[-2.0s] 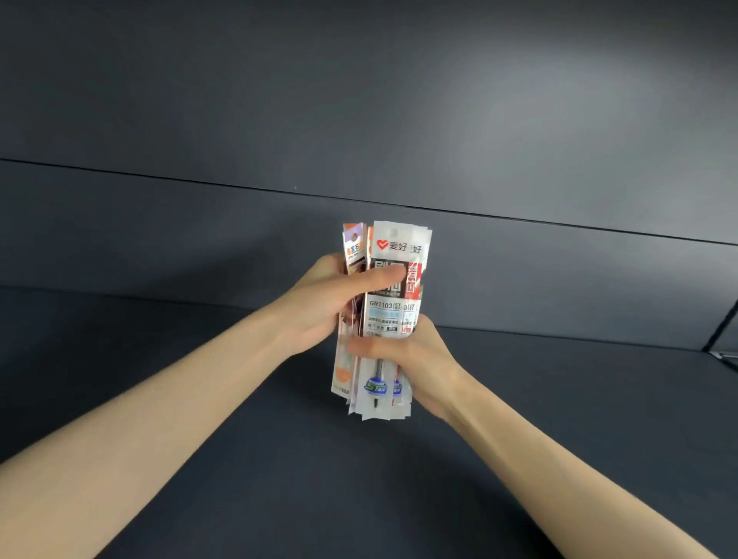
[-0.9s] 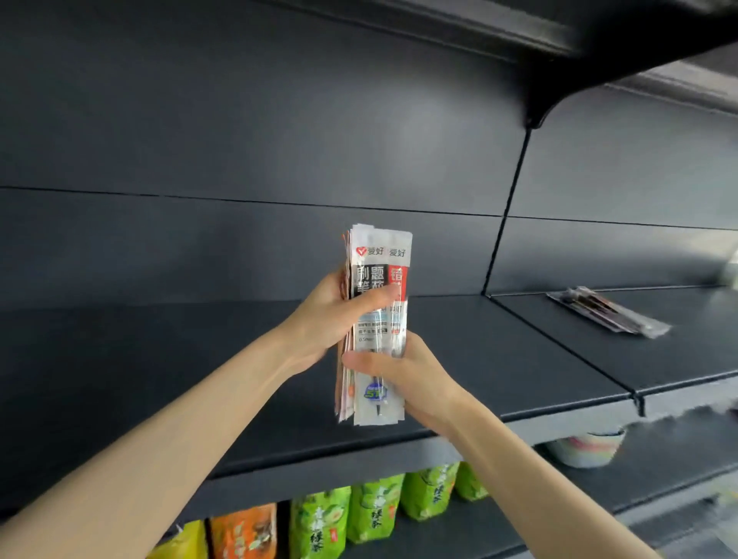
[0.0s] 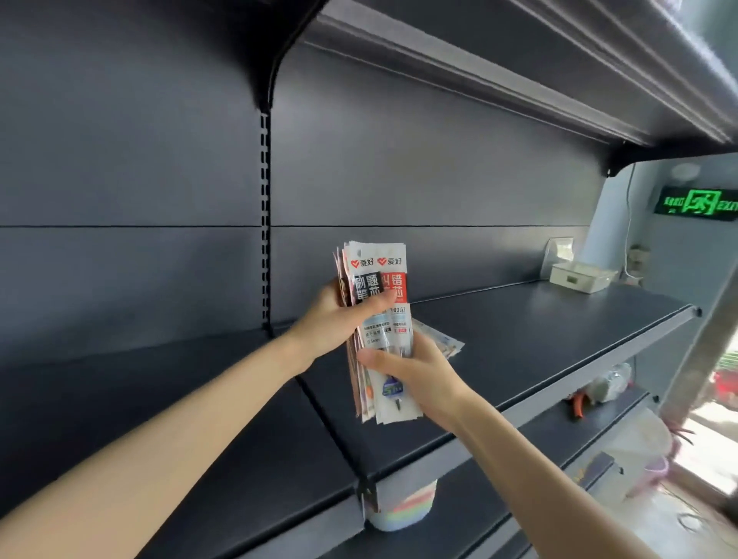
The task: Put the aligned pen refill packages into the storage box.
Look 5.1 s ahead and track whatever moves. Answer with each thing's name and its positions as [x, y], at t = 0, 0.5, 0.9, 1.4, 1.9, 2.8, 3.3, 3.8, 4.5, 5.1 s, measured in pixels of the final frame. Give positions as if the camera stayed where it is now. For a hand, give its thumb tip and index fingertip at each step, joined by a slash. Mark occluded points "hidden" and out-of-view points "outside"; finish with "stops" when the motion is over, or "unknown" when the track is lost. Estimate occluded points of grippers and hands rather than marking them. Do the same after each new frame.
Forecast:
bundle of pen refill packages: [378, 331] [432, 304] [411, 324] [417, 325] [419, 324] [427, 292] [429, 280] [425, 290] [422, 291] [514, 278]
left hand: [395, 291]/[393, 281] [427, 281]/[416, 280] [409, 299]/[373, 313] [421, 302]/[414, 305] [439, 288]/[408, 306] [453, 290]/[431, 270] [455, 289]/[435, 265] [454, 297]/[442, 280] [445, 296]/[435, 282] [536, 275]/[525, 268]
right hand: [359, 353]/[363, 336] [426, 306]/[418, 311] [413, 316]/[412, 321] [421, 330]/[408, 313] [421, 333]/[400, 310] [424, 323]/[408, 287] [426, 316]/[416, 273] [420, 332]/[402, 299] [418, 331]/[398, 303] [509, 310]/[493, 295]

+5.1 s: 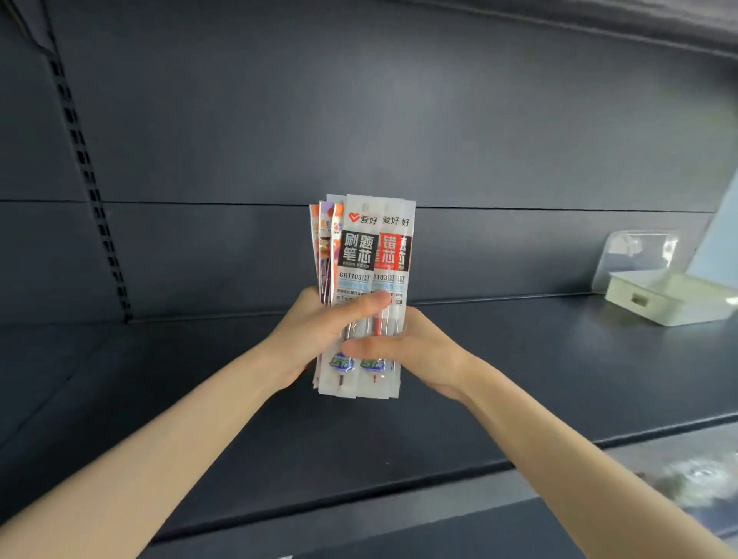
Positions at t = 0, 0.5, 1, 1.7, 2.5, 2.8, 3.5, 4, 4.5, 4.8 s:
bundle of pen refill packages: [362, 295] [717, 342] outside [733, 245] [677, 247] [669, 263] [669, 264] [692, 245] [696, 268] [684, 282]
left hand: [387, 294]/[391, 279] outside outside [734, 239]/[729, 230] [687, 240]/[682, 231] [676, 252]/[670, 250] [677, 253]/[671, 250] [708, 230]/[685, 230] [704, 254]/[652, 236] [674, 271]/[645, 260]
right hand: [345, 350]/[335, 319] [702, 394]/[665, 363] outside outside/[732, 251] [703, 263]/[702, 253] [704, 282]/[683, 272] [680, 288]/[658, 286] [720, 271]/[700, 262] [719, 286]/[691, 277] [715, 291]/[680, 277]

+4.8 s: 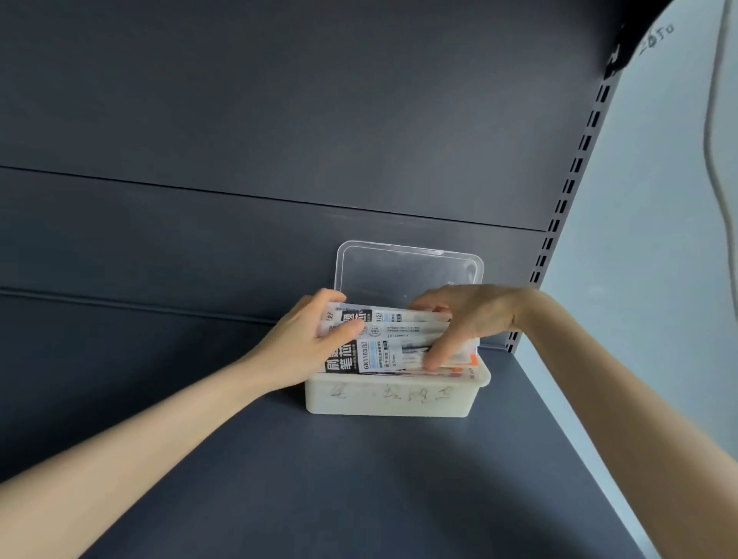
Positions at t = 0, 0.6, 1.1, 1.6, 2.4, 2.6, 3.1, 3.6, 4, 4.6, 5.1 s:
left hand: [362, 317]/[352, 293] [386, 332]/[401, 315] [380, 327]/[381, 331] [385, 316]/[353, 324] [379, 336]/[377, 308] [374, 332]/[373, 315] [373, 326]/[376, 336] [370, 315]/[367, 304] [367, 325]/[368, 311] [365, 317]/[349, 327] [347, 272]/[331, 267]
right hand: [424, 367]/[402, 331] [415, 351]/[408, 307] [404, 342]/[401, 310] [408, 343]/[411, 309] [431, 339]/[407, 329] [430, 323]/[400, 320] [413, 336]/[405, 323] [411, 335]/[412, 315] [411, 332]/[395, 319] [416, 334]/[414, 331] [445, 302]/[475, 276]

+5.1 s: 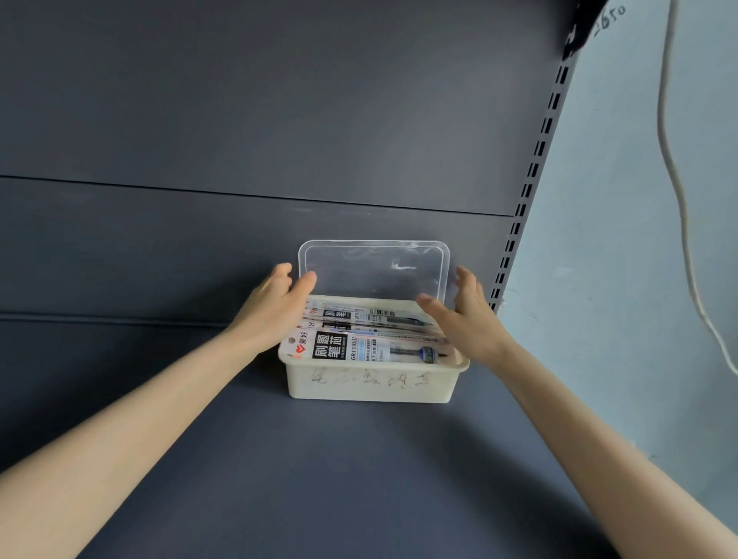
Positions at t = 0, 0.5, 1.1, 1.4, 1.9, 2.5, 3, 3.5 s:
clear plastic box lid: [374, 275] [371, 315] [368, 332] [371, 330] [371, 329] stops
left hand: [314, 269]/[297, 264] [294, 263]/[303, 299] [325, 304]/[326, 293] [331, 300]/[336, 296] [331, 306]/[327, 293] [334, 303]/[332, 298] [334, 304]/[331, 294] [314, 295]/[321, 293]
right hand: [416, 294]/[445, 265] [443, 268]/[454, 297] [412, 326]/[420, 303] [412, 319]/[419, 301] [415, 322]/[417, 315] [416, 323]/[417, 326] [411, 321]/[416, 326] [414, 318]/[419, 298]

